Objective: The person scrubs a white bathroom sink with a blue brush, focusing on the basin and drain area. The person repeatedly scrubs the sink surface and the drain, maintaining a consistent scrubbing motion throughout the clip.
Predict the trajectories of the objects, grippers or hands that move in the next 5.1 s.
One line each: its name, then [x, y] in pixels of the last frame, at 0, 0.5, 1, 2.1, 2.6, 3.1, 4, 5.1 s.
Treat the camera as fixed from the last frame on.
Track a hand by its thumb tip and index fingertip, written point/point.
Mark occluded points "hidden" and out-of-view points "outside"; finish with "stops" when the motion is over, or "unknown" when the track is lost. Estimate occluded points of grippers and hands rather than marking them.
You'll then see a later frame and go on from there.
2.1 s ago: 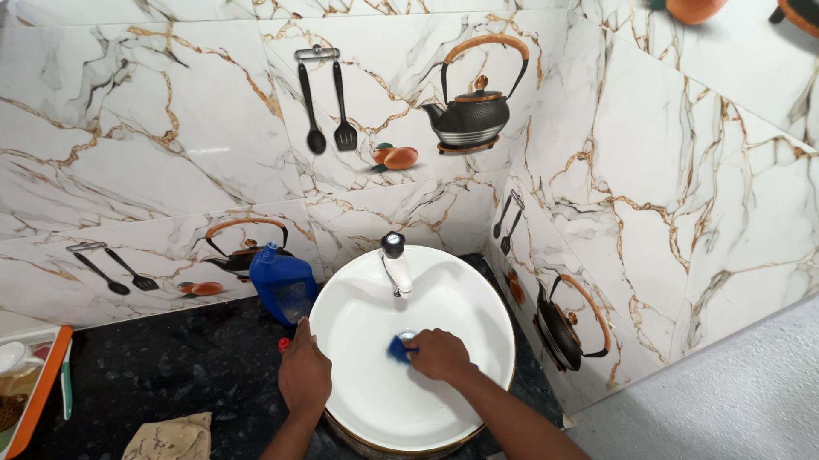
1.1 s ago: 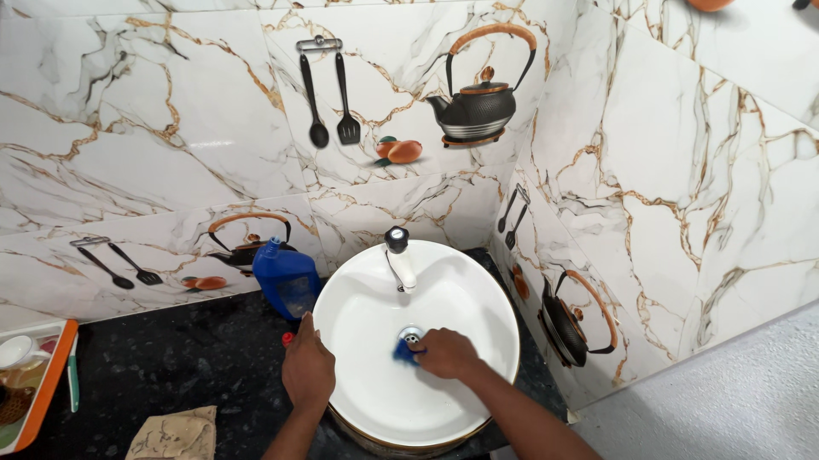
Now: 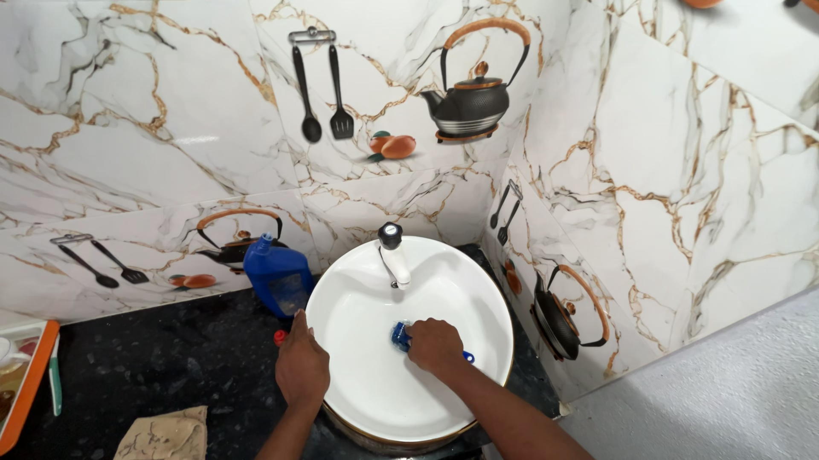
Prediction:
blue scrub brush: [403, 335] [405, 331] [412, 353] [429, 336] [429, 337] [453, 342] [447, 287] [448, 298]
left hand: [311, 331]/[299, 312] [309, 329]/[298, 310] [313, 329]/[302, 309] [420, 360]/[420, 328] [453, 362]/[421, 335] [435, 352]/[442, 342] [431, 305]/[438, 286] [429, 313]/[438, 296]
right hand: [416, 342]/[410, 336] [415, 338]/[412, 328] [424, 358]/[418, 350] [431, 352]/[444, 339] [492, 352]/[486, 337] [506, 352]/[518, 338] [500, 337]/[509, 336] [498, 335]/[510, 334]

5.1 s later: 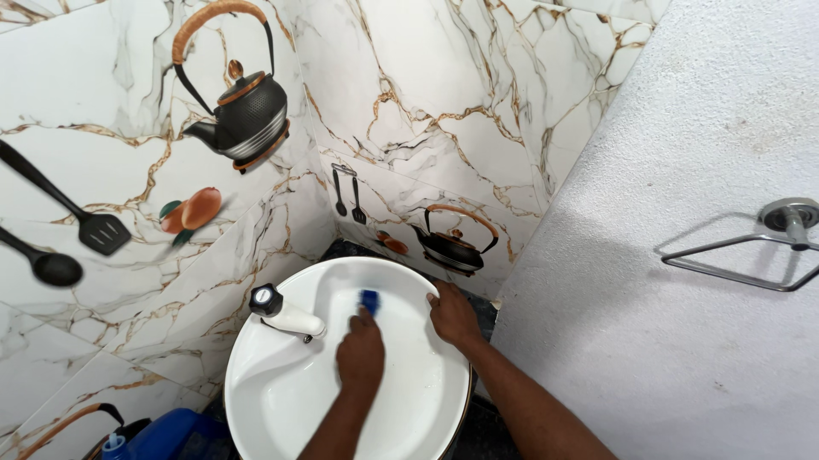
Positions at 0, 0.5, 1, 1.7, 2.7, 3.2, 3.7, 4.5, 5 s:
blue scrub brush: [369, 304] [400, 320] [412, 318] [411, 320] [359, 313] [381, 317] [405, 342] [425, 335] [402, 323]
left hand: [366, 330]/[359, 310] [387, 348]/[386, 322] [398, 341]/[402, 318] [393, 344]/[399, 320] [355, 340]/[351, 315] [371, 345]/[373, 318] [392, 354]/[396, 345] [404, 355]/[415, 330] [384, 349]/[391, 319]
right hand: [430, 294]/[435, 286] [430, 295]/[436, 284] [430, 293]/[436, 285] [430, 295]/[435, 286] [430, 295]/[436, 288] [430, 294]/[436, 285] [434, 282]/[437, 289] stops

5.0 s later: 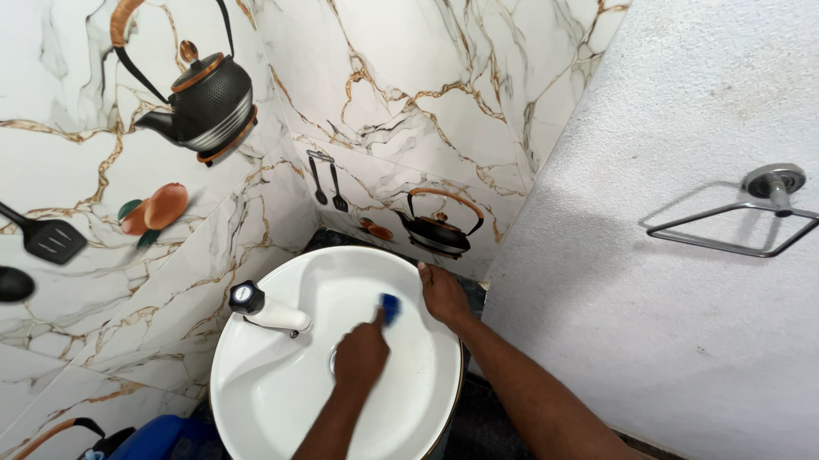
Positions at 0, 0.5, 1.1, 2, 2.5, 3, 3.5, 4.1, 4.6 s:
blue scrub brush: [389, 309] [349, 303] [362, 306] [367, 270] [385, 263] [395, 264] [373, 261] [393, 269] [360, 280]
left hand: [372, 337]/[378, 307] [347, 327]/[342, 305] [363, 334]/[354, 308] [377, 291]/[356, 272] [388, 295]/[370, 262] [393, 297]/[380, 262] [379, 296]/[361, 259] [396, 307]/[381, 265] [374, 305]/[351, 278]

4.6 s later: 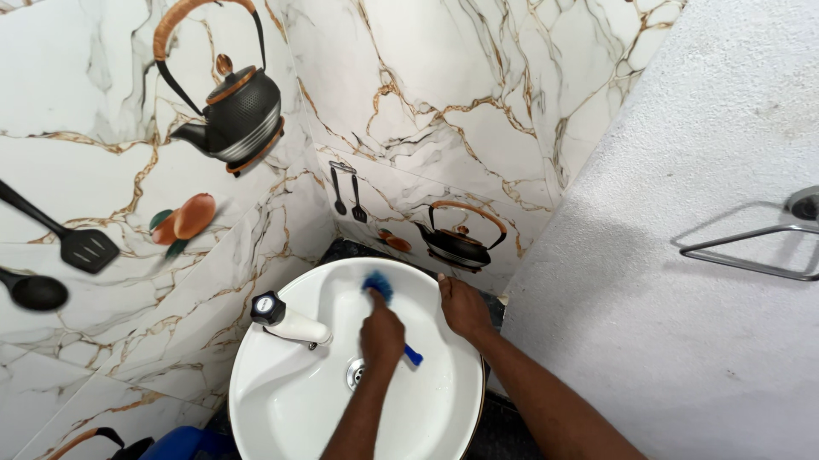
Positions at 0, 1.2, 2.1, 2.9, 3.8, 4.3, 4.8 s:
blue scrub brush: [379, 290] [370, 277] [386, 286] [387, 305] [386, 307] [412, 306] [371, 306]
left hand: [393, 316]/[370, 288] [387, 305]/[361, 279] [397, 315]/[378, 285] [394, 317]/[390, 316] [392, 324]/[380, 315] [410, 328]/[406, 313] [381, 325]/[374, 312]
right hand: [442, 276]/[444, 296] [443, 276]/[447, 296] [444, 276]/[446, 295] [444, 274]/[445, 297] [459, 294]/[457, 298] [462, 294]/[462, 307] [462, 296]/[462, 312]

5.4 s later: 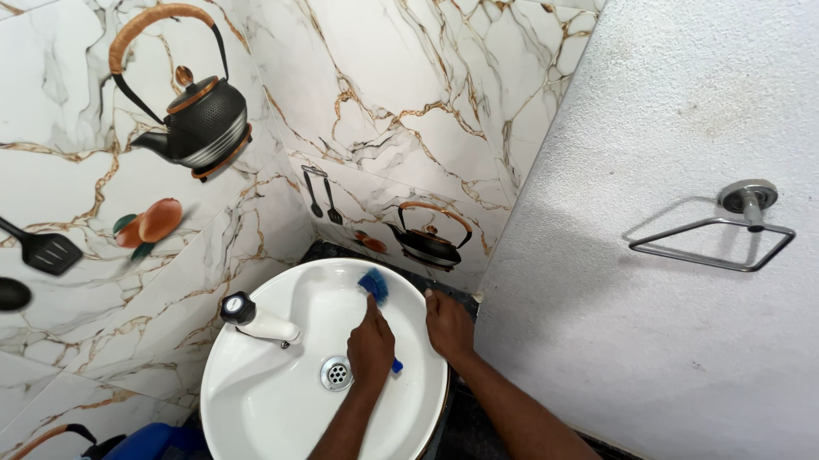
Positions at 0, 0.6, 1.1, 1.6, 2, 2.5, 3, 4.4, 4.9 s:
blue scrub brush: [375, 289] [397, 292] [398, 296] [365, 302] [407, 330] [411, 317] [414, 306] [421, 321] [421, 315]
left hand: [379, 315]/[370, 298] [390, 335]/[391, 294] [399, 329]/[390, 298] [371, 332]/[360, 305] [402, 349]/[403, 331] [408, 339]/[406, 317] [412, 330]/[410, 306] [417, 351]/[415, 324] [416, 348]/[414, 318]

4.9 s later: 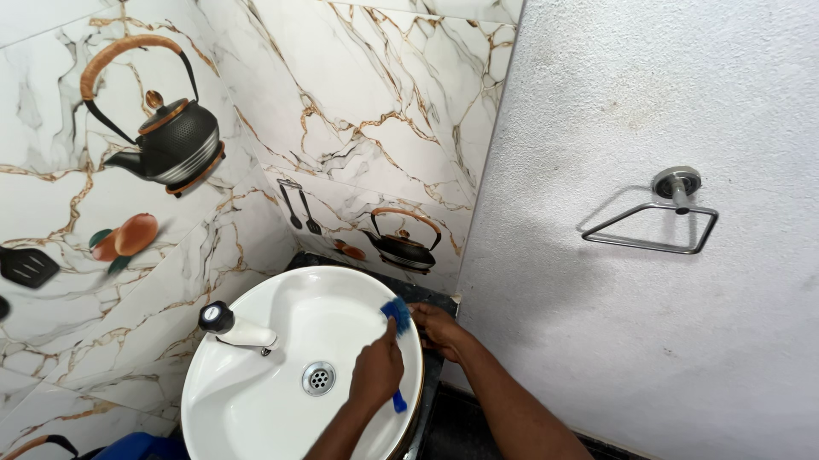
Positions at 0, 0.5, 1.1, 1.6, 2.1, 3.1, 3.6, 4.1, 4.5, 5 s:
blue scrub brush: [397, 317] [382, 321] [386, 335] [398, 345] [402, 351] [398, 368] [395, 359] [391, 343] [398, 371] [404, 339]
left hand: [392, 348]/[390, 320] [383, 341]/[378, 320] [380, 352]/[380, 331] [389, 363]/[392, 340] [393, 369]/[396, 346] [385, 392]/[392, 364] [382, 378]/[391, 354] [383, 362]/[389, 341] [380, 389]/[396, 365] [392, 363]/[400, 337]
right hand: [409, 308]/[401, 312] [411, 307]/[405, 314] [406, 311]/[399, 319] [431, 336]/[415, 337] [434, 355]/[415, 362] [429, 354]/[420, 360] [427, 352]/[422, 354] [428, 348]/[420, 356] stops

